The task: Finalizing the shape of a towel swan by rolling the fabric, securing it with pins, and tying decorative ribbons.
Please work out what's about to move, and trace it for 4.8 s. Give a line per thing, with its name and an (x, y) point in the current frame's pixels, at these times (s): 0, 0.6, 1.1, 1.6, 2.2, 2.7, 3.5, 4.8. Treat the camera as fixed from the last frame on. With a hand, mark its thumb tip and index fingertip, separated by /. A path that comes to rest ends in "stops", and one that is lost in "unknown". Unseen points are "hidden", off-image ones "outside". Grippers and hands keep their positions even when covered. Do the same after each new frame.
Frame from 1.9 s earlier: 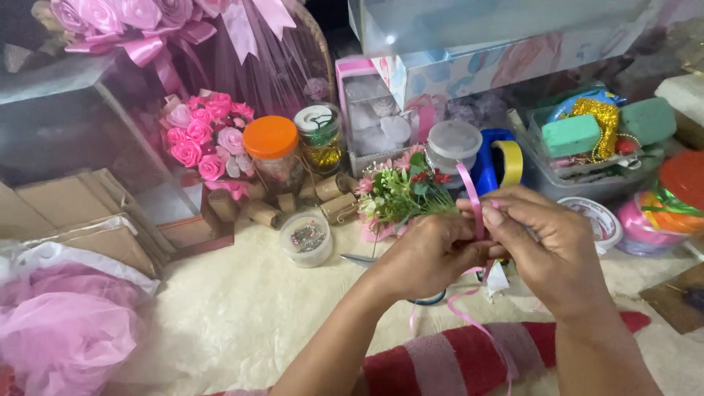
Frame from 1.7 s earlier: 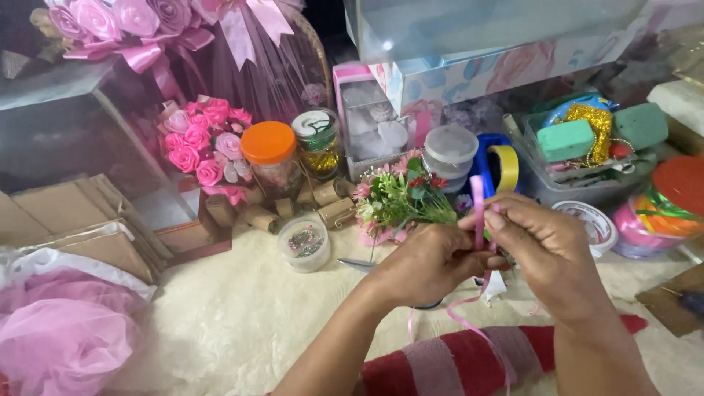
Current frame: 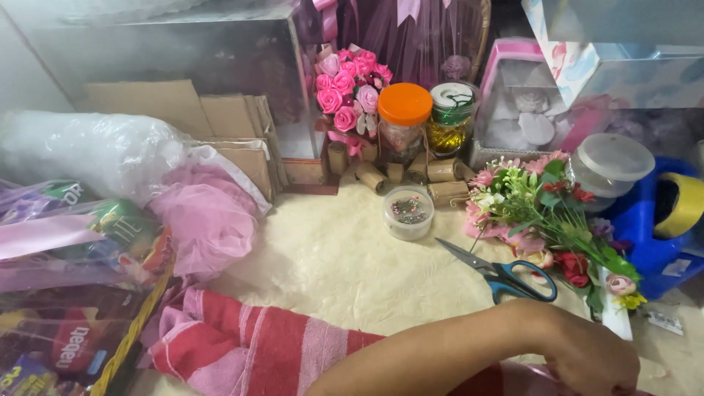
red and pink striped rolled towel: (357, 345) (357, 345) (357, 345) (357, 345) (357, 345) (357, 345) (357, 345) (458, 392)
thin pink satin ribbon: (539, 374) (663, 392) (636, 379) (657, 382) outside (663, 388) (647, 369) (659, 345)
left hand: outside/(588, 391) (588, 379)/(574, 392) (592, 383)/(564, 380) (607, 389)/(569, 373) outside/(581, 381) (606, 378)/(586, 383) (611, 352)/(599, 362) (396, 365)/(407, 320)

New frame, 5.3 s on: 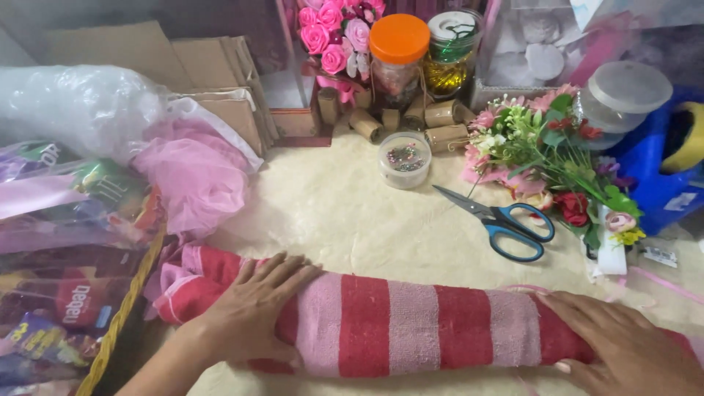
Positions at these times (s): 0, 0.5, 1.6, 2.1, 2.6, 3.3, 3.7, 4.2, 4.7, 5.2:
red and pink striped rolled towel: (456, 327) (436, 325) (429, 324) (430, 335) (438, 331) (427, 328) (414, 324) (426, 320) (430, 315) (432, 310)
left hand: (295, 370)/(319, 269) (289, 332)/(292, 267) unknown
right hand: (558, 366)/(541, 295) (641, 375)/(625, 324) (675, 350)/(642, 322) (672, 377)/(652, 335) (666, 366)/(670, 324) (474, 371)/(454, 331) (437, 357)/(435, 330) (441, 350)/(443, 336) (446, 338)/(447, 326) (415, 172)/(404, 150)

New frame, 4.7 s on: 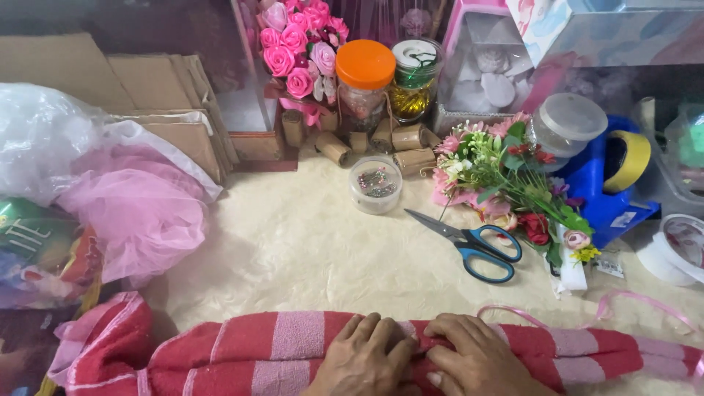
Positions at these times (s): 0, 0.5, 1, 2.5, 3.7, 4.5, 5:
red and pink striped rolled towel: (418, 352) (421, 349) (421, 336) (422, 329) (425, 337) (434, 349) (434, 349)
small clear round tub of pins: (376, 184) (371, 184) (380, 220) (383, 227) stops
straight metal pin: hidden hidden hidden hidden (410, 208) (402, 189) (406, 184)
left hand: (432, 385)/(417, 342) (414, 350)/(413, 341) (397, 330)/(406, 339) (407, 326)/(410, 329) (399, 331)/(409, 334) (398, 234)/(395, 235) (387, 218)/(389, 223)
right hand: (435, 375)/(435, 361) (392, 202)/(378, 178) (379, 242)/(388, 243) (384, 207)/(383, 207) (414, 211)/(407, 204) (408, 195)/(402, 187) (413, 189)/(407, 181)

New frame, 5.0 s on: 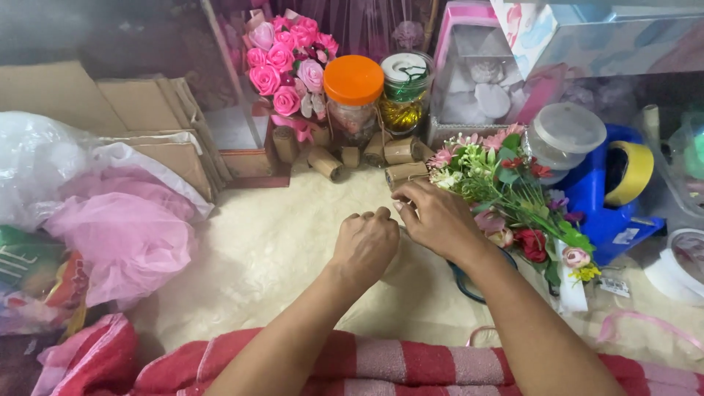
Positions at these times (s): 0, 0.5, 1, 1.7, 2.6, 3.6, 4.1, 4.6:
red and pink striped rolled towel: (424, 374) (424, 374) (424, 374) (424, 374) (424, 374) (432, 390) (420, 384) (419, 385)
straight metal pin: (395, 201) (396, 202) (396, 201) (380, 216) hidden hidden hidden hidden
left hand: (379, 235)/(381, 240) (381, 233)/(385, 240) (378, 218)/(380, 217) (384, 211)/(386, 223) (376, 228)/(380, 193) outside/(429, 383) (415, 393)/(393, 389) (417, 390)/(397, 378)
right hand: (402, 207)/(396, 198) (402, 207)/(396, 199) (402, 205)/(395, 197) (384, 218)/(383, 211) (399, 210)/(390, 208) (514, 356)/(513, 364) (511, 354)/(510, 362) (505, 359)/(503, 366)

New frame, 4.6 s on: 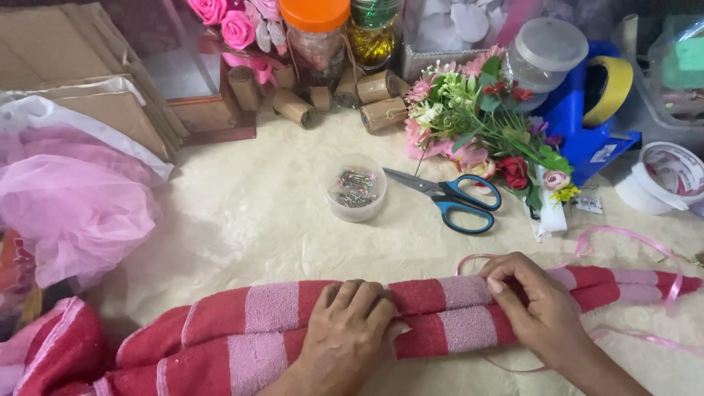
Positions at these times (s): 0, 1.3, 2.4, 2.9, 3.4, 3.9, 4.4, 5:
right hand: (493, 281)/(491, 288) (431, 292)/(433, 300) (416, 296)/(432, 298) (414, 293)/(426, 295) (409, 301)/(415, 301) (425, 310)/(433, 314) (418, 296)/(435, 296) (412, 293)/(411, 296)

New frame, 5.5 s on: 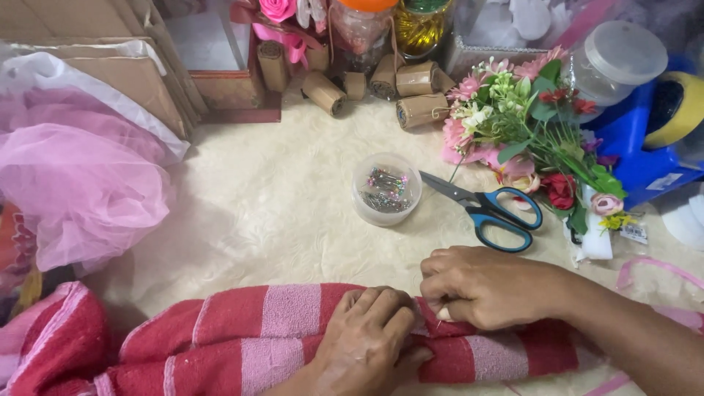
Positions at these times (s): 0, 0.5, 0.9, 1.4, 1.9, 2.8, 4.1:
red and pink striped rolled towel: (438, 338) (434, 338) (434, 339) (434, 340) (431, 341) (425, 339) (424, 335)
left hand: (429, 351)/(413, 321) (428, 352)/(414, 323) (426, 355)/(416, 324) (424, 352)/(405, 334) (416, 340)/(405, 332) (410, 330)/(401, 333) (411, 332)/(404, 333)
right hand: (435, 316)/(449, 315) (441, 326)/(452, 334) (445, 339)/(457, 345) (456, 356)/(455, 353) (452, 356)/(449, 354) (438, 342)/(438, 342) (424, 375)/(428, 330)

